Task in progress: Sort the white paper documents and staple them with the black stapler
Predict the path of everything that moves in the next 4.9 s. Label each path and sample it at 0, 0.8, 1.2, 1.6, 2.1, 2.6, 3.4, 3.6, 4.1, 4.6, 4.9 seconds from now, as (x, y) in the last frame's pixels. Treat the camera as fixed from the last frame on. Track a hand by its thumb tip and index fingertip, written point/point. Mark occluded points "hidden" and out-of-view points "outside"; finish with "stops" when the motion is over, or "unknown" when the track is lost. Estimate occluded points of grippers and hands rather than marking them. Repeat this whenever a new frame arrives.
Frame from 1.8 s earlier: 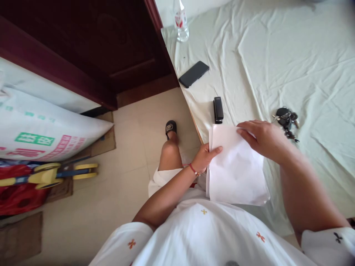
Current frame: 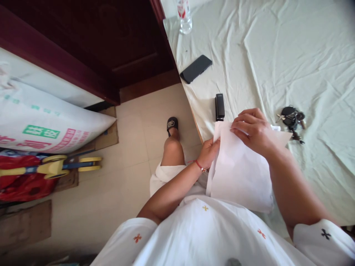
left hand: (225, 138)/(228, 141) (220, 136)/(226, 140) (220, 138)/(226, 139) (219, 137)/(226, 139) (217, 137)/(225, 139) (222, 141)/(227, 138) (224, 143)/(226, 137) (224, 143)/(226, 138) (225, 145)/(226, 140) (224, 142)/(225, 143) (221, 141)/(226, 142)
right hand: (233, 128)/(231, 130) (235, 124)/(231, 126) (236, 122)/(233, 124) (234, 124)/(230, 127) (231, 125)/(228, 128) (227, 124)/(224, 125) (228, 126)/(229, 126) (230, 126)/(230, 127) (229, 122)/(227, 123) (224, 127)/(215, 125) (226, 125)/(218, 125)

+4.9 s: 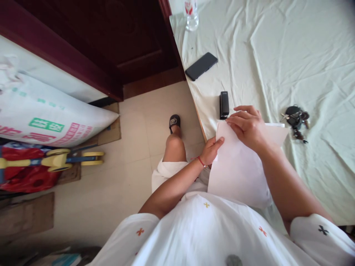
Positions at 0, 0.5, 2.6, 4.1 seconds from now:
stack of white paper documents: (243, 163) (243, 163) (238, 159) (236, 157)
left hand: (224, 138)/(229, 139) (225, 138)/(229, 139) (215, 146)/(214, 143) (206, 140)/(210, 143)
right hand: (230, 122)/(222, 122) (229, 121)/(223, 121) (252, 154)/(247, 159) (259, 133)/(251, 126)

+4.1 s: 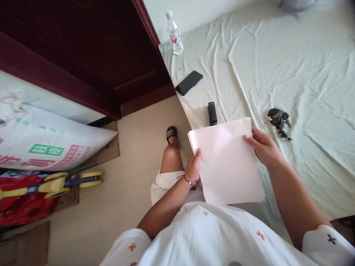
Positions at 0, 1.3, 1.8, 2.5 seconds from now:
stack of white paper documents: (228, 161) (229, 160) (232, 157) (236, 158)
left hand: (199, 148)/(204, 150) (204, 135)/(202, 122) (212, 144)/(213, 141) (206, 130)/(205, 123)
right hand: (244, 136)/(238, 130) (239, 145)/(238, 151) (243, 143)/(243, 149) (245, 141)/(247, 146)

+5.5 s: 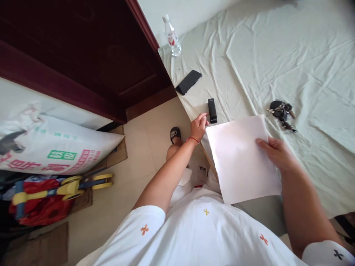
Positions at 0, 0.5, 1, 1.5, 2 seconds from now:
stack of white paper documents: (243, 159) (241, 158) (244, 151) (252, 142) (255, 144)
left hand: (205, 117)/(209, 116) (206, 115)/(211, 120) (209, 120)/(210, 122) (208, 126)/(212, 123) (211, 123)/(212, 124)
right hand: (254, 141)/(252, 145) (247, 139)/(255, 141) (258, 133)/(271, 141) (284, 123)/(289, 125) (283, 123)/(291, 125)

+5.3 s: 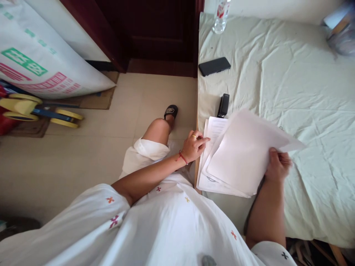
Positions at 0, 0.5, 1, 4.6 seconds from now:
stack of white paper documents: (241, 154) (230, 157) (238, 157) (250, 158)
right hand: (271, 149)/(273, 149) (290, 157)/(299, 159) (285, 152)/(285, 153) (277, 152)/(278, 152)

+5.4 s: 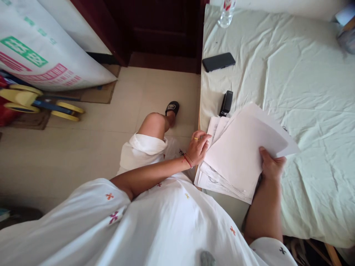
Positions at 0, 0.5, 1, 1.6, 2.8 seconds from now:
right hand: (260, 147)/(266, 144) (258, 148)/(261, 150) unknown

